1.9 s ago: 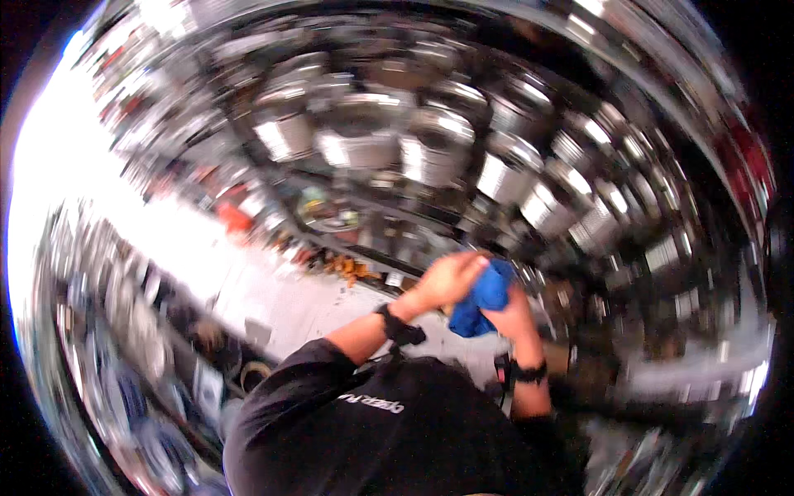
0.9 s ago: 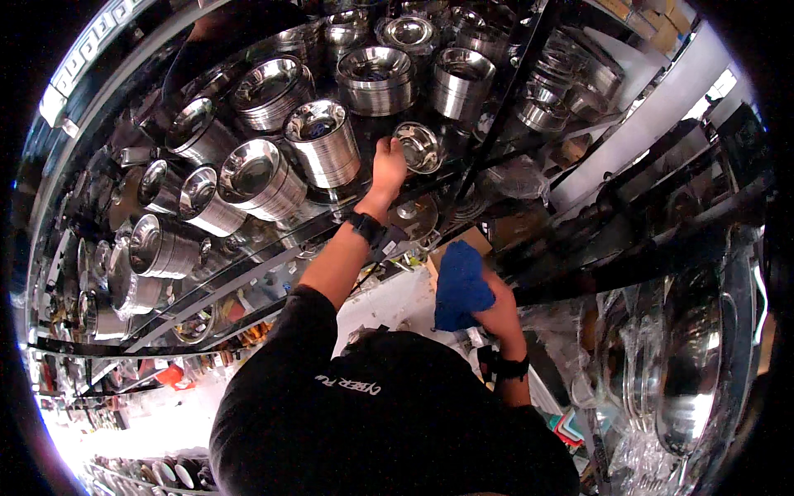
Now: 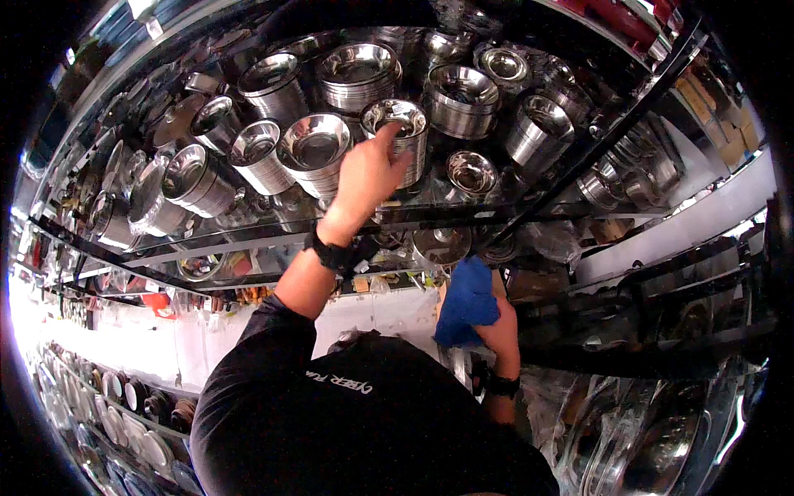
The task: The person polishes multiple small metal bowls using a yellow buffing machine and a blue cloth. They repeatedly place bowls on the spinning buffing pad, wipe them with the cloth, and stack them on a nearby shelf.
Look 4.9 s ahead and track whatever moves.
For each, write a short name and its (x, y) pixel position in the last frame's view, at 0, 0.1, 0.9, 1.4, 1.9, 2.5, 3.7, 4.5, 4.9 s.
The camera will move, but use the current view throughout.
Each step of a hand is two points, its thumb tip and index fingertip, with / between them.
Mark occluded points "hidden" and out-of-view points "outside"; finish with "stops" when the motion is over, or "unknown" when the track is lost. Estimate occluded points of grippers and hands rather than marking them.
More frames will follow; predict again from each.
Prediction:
blue cloth: (468, 303) (464, 299) (492, 250) (314, 264) (248, 307) (302, 251) (317, 301) (385, 189) (381, 210)
small steel bowl with blue sticker: (395, 119) (395, 119) (369, 229) (292, 285) (239, 277) (242, 269) (263, 263) (365, 233) (474, 179)
left hand: (407, 153)/(401, 125) (392, 146)/(387, 131) (335, 239)/(340, 227) (279, 266)/(268, 251) (229, 285)/(242, 257) (216, 268)/(225, 249) (236, 265)/(247, 253) (330, 221)/(349, 214) (396, 229)/(381, 186)
right hand: (468, 325)/(481, 290) (466, 320)/(480, 284) (480, 276)/(511, 244) (304, 279)/(313, 249) (263, 308)/(246, 298) (307, 269)/(312, 224) (327, 310)/(331, 276) (409, 244)/(414, 222) (490, 201)/(492, 189)

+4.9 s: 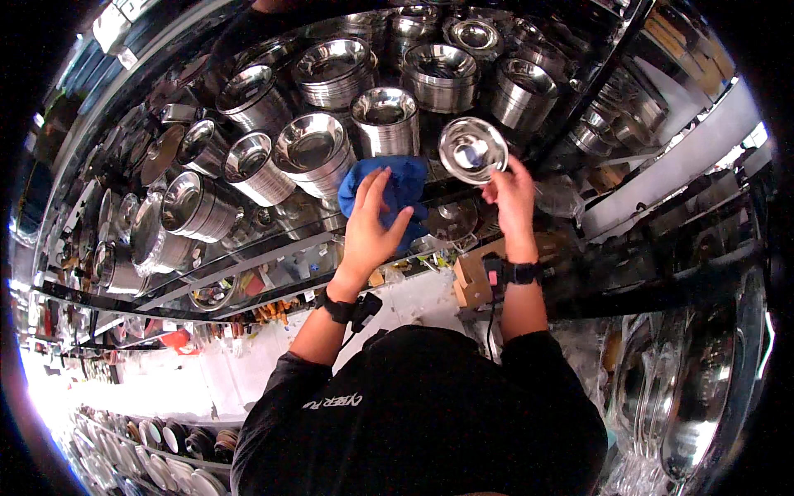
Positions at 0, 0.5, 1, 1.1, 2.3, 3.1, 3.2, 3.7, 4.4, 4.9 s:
blue cloth: (390, 196) (382, 206) (396, 203) (407, 200) (469, 227) (487, 221) (487, 229) (391, 287) (361, 296) (352, 299)
small steel bowl: (383, 107) (383, 107) (383, 107) (383, 107) (383, 107) (407, 117) (416, 174) (344, 247) (315, 276) (315, 272)
left hand: (408, 211)/(385, 172) (374, 232)/(366, 196) (381, 222)/(376, 202) (389, 224)/(381, 201) (398, 141)/(395, 117) (381, 145)/(385, 137) (384, 192)/(390, 185) (308, 234)/(323, 221) (329, 300)/(305, 249) (323, 286)/(309, 251)
right hand: (492, 168)/(491, 157) (487, 147)/(487, 140) (469, 166)/(484, 144) (431, 222)/(441, 167) (484, 222)/(480, 200) (506, 228)/(499, 205) (507, 234)/(496, 206) (400, 295)/(387, 235) (352, 272)/(359, 239) (344, 277)/(330, 250)

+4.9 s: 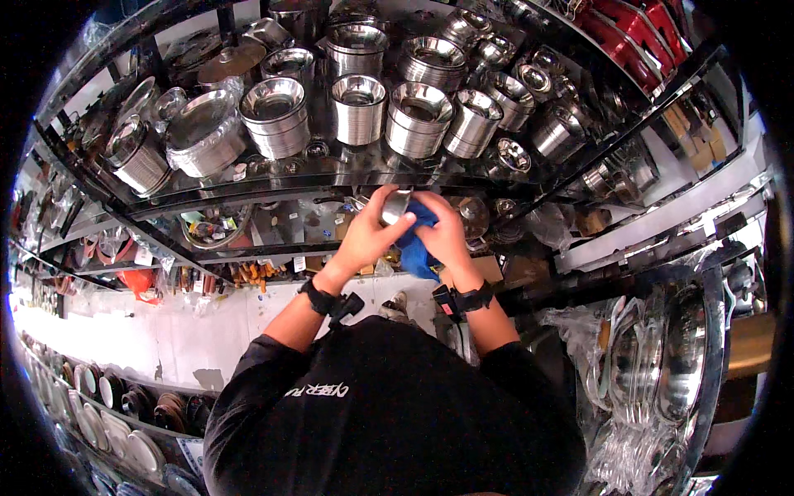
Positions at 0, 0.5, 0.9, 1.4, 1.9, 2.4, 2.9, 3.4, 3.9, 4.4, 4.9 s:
blue cloth: (417, 244) (409, 246) (427, 203) (405, 272) (435, 208) (415, 262) (417, 244) (451, 251) (510, 289) (516, 302) (509, 287)
small steel bowl: (397, 208) (361, 185) (403, 230) (400, 201) (409, 245) (393, 191) (413, 208) (463, 216) (511, 161) (503, 154) (514, 157)
left hand: (411, 218)/(395, 188) (338, 174)/(350, 161) (398, 212)/(382, 178) (385, 191)/(377, 162) (397, 221)/(385, 167) (374, 188)/(376, 173) (408, 201)/(404, 190) (461, 204)/(456, 198) (505, 144)/(501, 141) (496, 139)/(489, 138) (518, 150)/(517, 134)
right hand: (417, 222)/(415, 194) (427, 244)/(411, 222) (432, 220)/(434, 188) (411, 255)/(407, 238) (442, 225)/(438, 202) (420, 250)/(416, 230) (411, 244)/(403, 223) (456, 257)/(452, 233) (515, 300)/(519, 277) (521, 311)/(526, 284) (513, 292)/(518, 268)

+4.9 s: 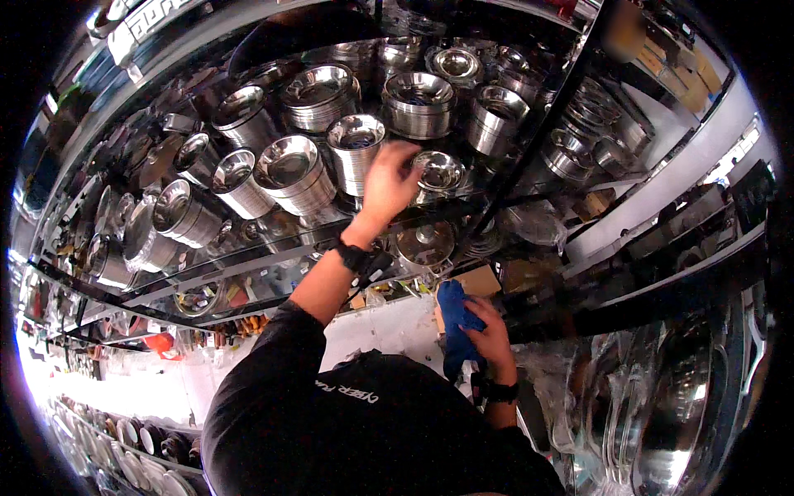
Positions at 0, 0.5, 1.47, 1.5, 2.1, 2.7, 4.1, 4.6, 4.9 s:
blue cloth: (458, 326) (440, 318) (343, 324) (337, 328) (321, 299) (303, 314) (293, 336) (297, 295) (304, 318)
small steel bowl with blue sticker: (356, 133) (356, 133) (328, 273) (321, 277) (277, 285) (286, 275) (296, 308) (291, 318) (296, 331)
left hand: (421, 168)/(416, 147) (353, 144)/(350, 141) (277, 278)/(295, 254) (271, 277)/(296, 256) (256, 294)/(249, 268) (279, 286)/(272, 260) (271, 307)/(266, 269) (271, 300)/(272, 294) (278, 312)/(257, 302)
right hand: (465, 330)/(466, 302) (447, 321)/(448, 294) (353, 320)/(338, 291) (345, 322)/(328, 294) (326, 302)/(335, 267) (303, 295)/(286, 275) (292, 312)/(284, 291) (308, 306)/(299, 288) (299, 312)/(287, 293)

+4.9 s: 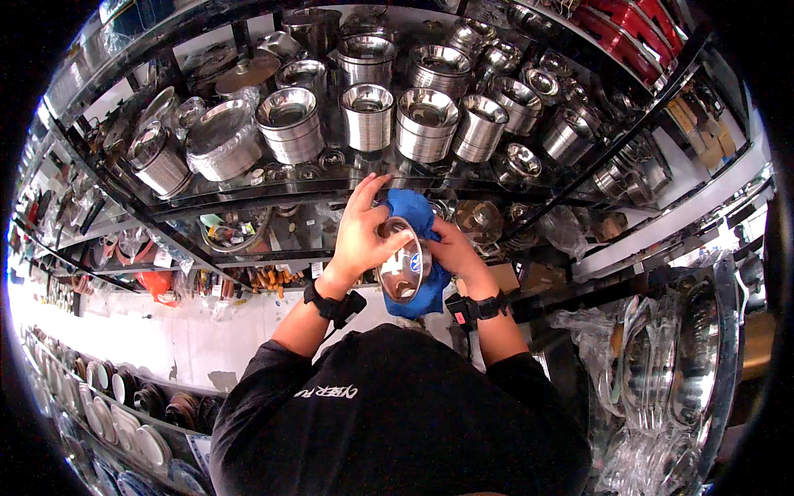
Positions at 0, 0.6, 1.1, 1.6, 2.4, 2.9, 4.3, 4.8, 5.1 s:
blue cloth: (418, 248) (434, 257) (424, 226) (412, 265) (441, 227) (396, 251) (535, 291) (524, 273) (520, 270)
small steel bowl with blue sticker: (403, 260) (383, 217) (395, 259) (392, 225) (391, 218) (396, 213) (521, 157) stops
left hand: (406, 233)/(382, 220) (369, 200)/(373, 186) (400, 228)/(391, 181) (387, 204)/(382, 190) (360, 198)/(377, 194) (387, 207)/(388, 198) (514, 159)/(503, 150) (495, 133)/(488, 115) (480, 124)/(474, 117)
right hand: (414, 241)/(405, 221) (442, 247)/(439, 229) (431, 232)/(423, 211) (410, 233)/(405, 219) (448, 221)/(456, 199) (404, 255)/(388, 244) (539, 293)/(547, 273) (529, 274)/(534, 255) (524, 271)/(529, 251)

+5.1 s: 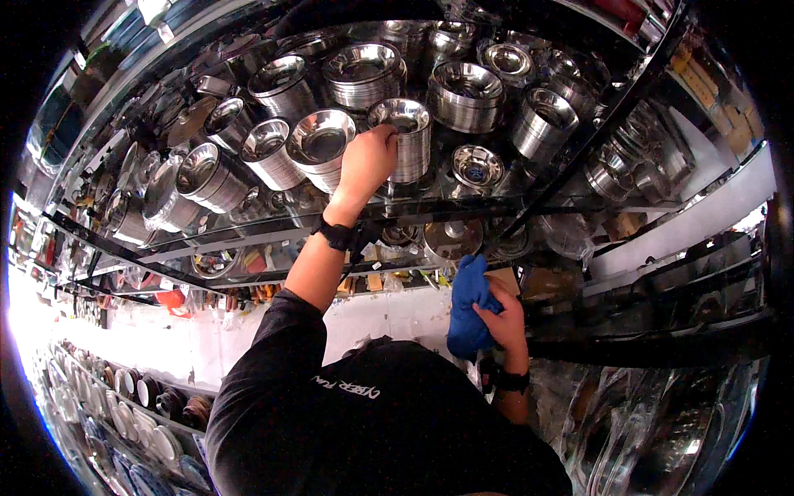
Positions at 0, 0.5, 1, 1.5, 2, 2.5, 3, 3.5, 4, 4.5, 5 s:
blue cloth: (470, 308) (472, 299) (399, 307) (337, 321) (301, 263) (301, 290) (300, 297) (332, 259) (299, 318) (336, 271) (330, 318)
small steel bowl with blue sticker: (399, 117) (408, 105) (379, 254) (291, 254) (280, 259) (295, 252) (284, 259) (262, 247) (305, 260) (273, 261) (310, 283)
left hand: (396, 137)/(392, 129) (387, 128)/(394, 122) (337, 255)/(351, 234) (265, 256)/(283, 236) (284, 268)/(274, 239) (280, 259)/(293, 243) (281, 269)/(286, 244) (239, 250)/(256, 236) (275, 255)/(258, 223) (253, 272)/(248, 225) (284, 288)/(298, 244)
right hand: (476, 308)/(484, 283) (478, 300)/(498, 265) (411, 308)/(401, 271) (347, 313)/(340, 268) (298, 284)/(305, 240) (308, 291)/(293, 262) (310, 291)/(293, 270) (334, 270)/(337, 228) (292, 288)/(293, 247) (340, 278)/(339, 252) (324, 278)/(327, 251)

